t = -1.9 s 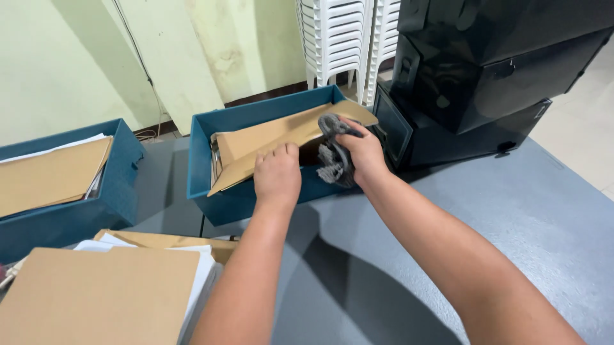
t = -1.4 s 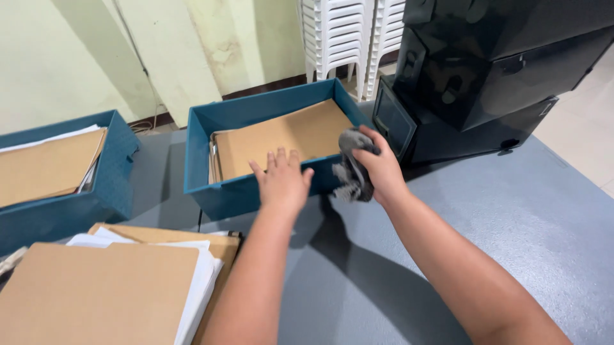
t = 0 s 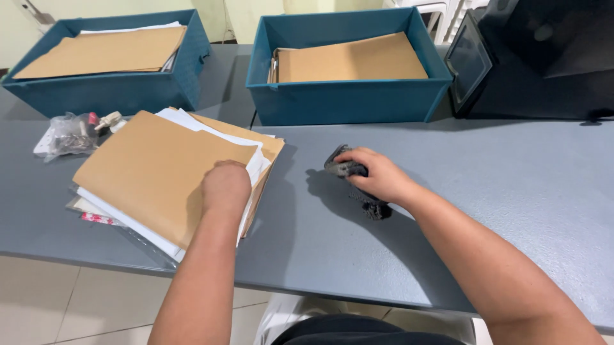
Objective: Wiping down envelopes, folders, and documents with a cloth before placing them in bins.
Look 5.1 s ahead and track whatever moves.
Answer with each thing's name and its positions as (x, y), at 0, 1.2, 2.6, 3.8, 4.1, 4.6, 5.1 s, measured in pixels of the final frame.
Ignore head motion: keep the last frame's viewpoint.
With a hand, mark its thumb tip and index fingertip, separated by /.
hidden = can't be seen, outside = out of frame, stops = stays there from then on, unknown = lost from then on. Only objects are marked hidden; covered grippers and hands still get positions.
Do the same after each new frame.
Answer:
gray cloth: (355, 178) (441, 170) (425, 194) (343, 280) (391, 194) (467, 179) (499, 180)
tan manila folder stuffed with papers: (168, 177) (401, 225) (396, 222) (405, 206) (398, 221) (408, 234) (397, 151)
left hand: (231, 175)/(229, 170) (362, 191)/(333, 172) (368, 174)/(374, 162) (367, 145)/(371, 150) (370, 153)/(376, 160) (386, 195)/(360, 170) (371, 130)/(356, 110)
right hand: (349, 177)/(339, 158) (440, 179)/(432, 157) (433, 208)/(413, 189) (364, 299)/(326, 279) (403, 203)/(382, 177) (468, 171)/(460, 158) (495, 158)/(488, 147)

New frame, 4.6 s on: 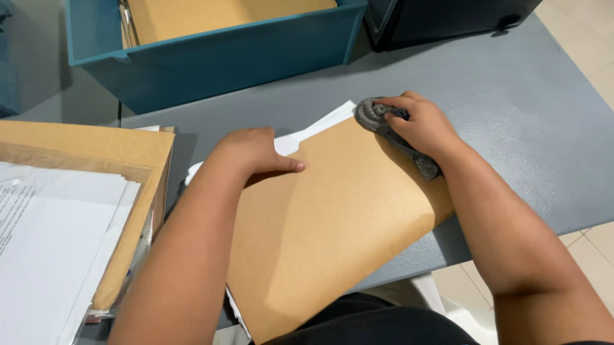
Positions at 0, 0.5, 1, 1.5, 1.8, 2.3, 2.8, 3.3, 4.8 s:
gray cloth: (389, 125) (431, 119) (471, 102) (405, 142) (279, 225) (317, 120) (355, 84) (306, 188) (387, 99)
tan manila folder stuffed with papers: (331, 220) (283, 127) (317, 167) (323, 181) (328, 174) (320, 175) (316, 174) (337, 165) (321, 172)
left hand: (304, 165)/(269, 137) (259, 91)/(232, 62) (333, 217)/(304, 196) (231, 141)/(211, 131) (256, 128)/(254, 115) (238, 120)/(246, 110) (224, 124)/(226, 111) (226, 126)/(237, 114) (252, 126)/(249, 120)
right hand: (388, 115)/(378, 101) (413, 94)/(405, 82) (473, 69)/(470, 56) (399, 117)/(400, 96) (294, 253)/(274, 206) (335, 129)/(335, 102) (363, 90)/(367, 69) (295, 230)/(287, 189) (402, 110)/(405, 90)

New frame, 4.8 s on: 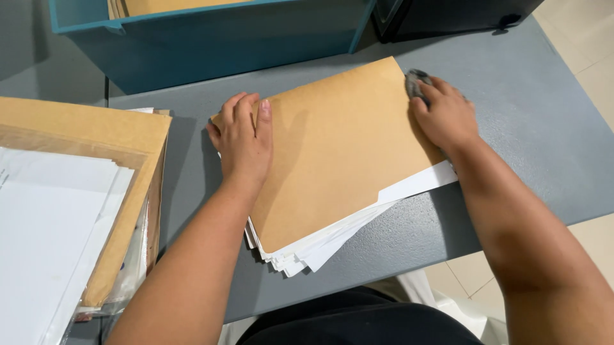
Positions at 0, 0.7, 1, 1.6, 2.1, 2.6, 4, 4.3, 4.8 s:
gray cloth: (417, 85) (522, 131) (522, 131) (522, 131) (522, 131) (522, 131) (522, 131) (522, 131) (490, 97)
tan manila folder stuffed with papers: (331, 158) (330, 159) (326, 164) (314, 169) (278, 189) (288, 165) outside stops
clear plastic sleeve with white documents: (48, 240) (48, 240) (48, 240) (48, 240) (48, 240) (48, 240) outside (95, 187) (327, 185)
left hand: (264, 105)/(259, 99) (244, 219)/(240, 196) (231, 203)/(239, 194) (244, 234)/(220, 195) (195, 271)/(172, 205) (206, 250)/(177, 203) (171, 178)/(106, 139) (225, 131)/(239, 130) (282, 172)/(281, 134)
right hand: (416, 100)/(420, 80) (417, 113)/(430, 98) (409, 120)/(423, 116) (418, 112)/(420, 108) (431, 137)/(403, 121) (448, 128)/(419, 117) (209, 153)/(203, 131) (236, 155)/(223, 135) (444, 102)/(453, 75)

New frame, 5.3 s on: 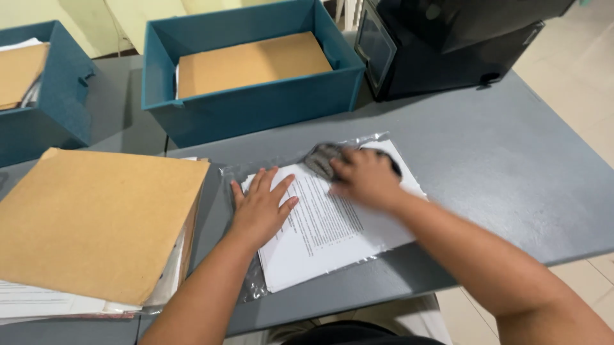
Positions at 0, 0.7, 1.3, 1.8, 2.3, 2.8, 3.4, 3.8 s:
gray cloth: (341, 161) (397, 159) (441, 102) (537, 105) (349, 144) (348, 161) (474, 157) (474, 157)
clear plastic sleeve with white documents: (326, 218) (339, 208) (316, 143) (341, 189) (328, 193) (335, 194) (326, 190) (340, 188)
left hand: (295, 200)/(291, 178) (256, 193)/(242, 170) (226, 121)/(218, 101) (265, 150)/(270, 141) (290, 181)/(287, 159) (293, 181)/(296, 160) (264, 242)/(244, 222) (255, 232)/(261, 207)
right hand: (333, 190)/(332, 159) (393, 162)/(387, 143) (437, 107)/(454, 74) (564, 88)/(540, 75) (353, 156)/(355, 136) (361, 181)/(356, 154) (394, 171)/(413, 149) (405, 168)/(407, 163)

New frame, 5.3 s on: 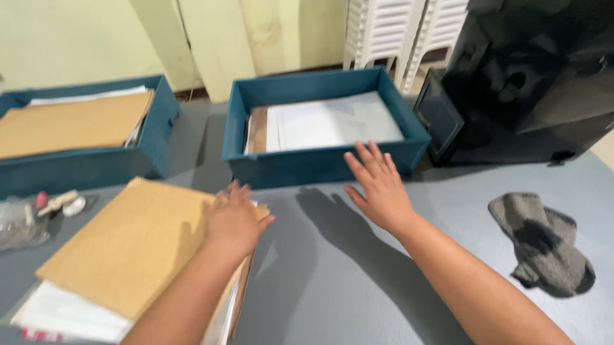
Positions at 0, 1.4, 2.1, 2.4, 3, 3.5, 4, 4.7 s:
gray cloth: (542, 243) (506, 221) (406, 212) (341, 302) (504, 228) outside (459, 232) (494, 203)
brown paper envelope: (144, 247) (389, 262) (386, 269) (394, 262) (393, 265) (440, 282) (417, 273) (416, 277)
left hand: (271, 218)/(244, 184) (345, 241)/(334, 214) (338, 234)/(336, 213) (336, 231)/(336, 211) (346, 211)/(336, 198) outside/(371, 324) (369, 229)/(367, 205) (349, 219)/(332, 198)
right hand: (347, 189)/(348, 155) (499, 198)/(487, 173) (411, 225)/(403, 197) (361, 324)/(337, 289) (502, 236)/(508, 211) (603, 218)/outside (442, 245)/(433, 225) (489, 212)/(491, 185)

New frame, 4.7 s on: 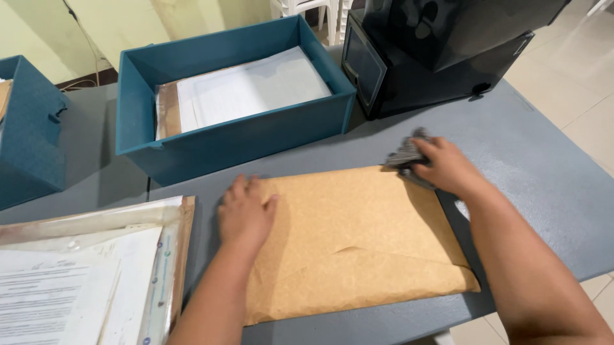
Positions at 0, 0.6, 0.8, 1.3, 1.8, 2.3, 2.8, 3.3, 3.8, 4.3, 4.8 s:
gray cloth: (410, 158) (436, 143) (517, 127) (493, 142) (434, 163) (440, 158) (438, 167) (438, 167) (438, 167) (438, 167) (430, 157)
brown paper envelope: (350, 244) (335, 219) (332, 174) (335, 225) (340, 221) (330, 207) (289, 125) (257, 83) (239, 84) stops
yellowed clear plastic envelope with papers: (72, 283) (72, 283) (72, 283) (72, 283) (72, 283) (72, 283) (72, 283) (72, 283) (35, 286) (155, 284) (311, 246)
left hand: (277, 199)/(257, 179) (222, 169)/(215, 164) (131, 208)/(155, 193) (229, 174)/(233, 194) (255, 188)/(230, 186) (242, 180)/(229, 167) (172, 130)/(152, 121) (158, 98)/(114, 85) (196, 253)/(172, 216) (277, 206)/(281, 205) (330, 215)/(315, 186)
right hand: (414, 166)/(415, 138) (426, 148)/(426, 128) (491, 127)/(502, 92) (490, 129)/(472, 121) (415, 167)/(426, 132) (427, 146)/(434, 132) (417, 104)/(413, 100) (345, 74)/(358, 67) (300, 108)/(314, 95) (317, 135)/(320, 111) (422, 146)/(414, 121)

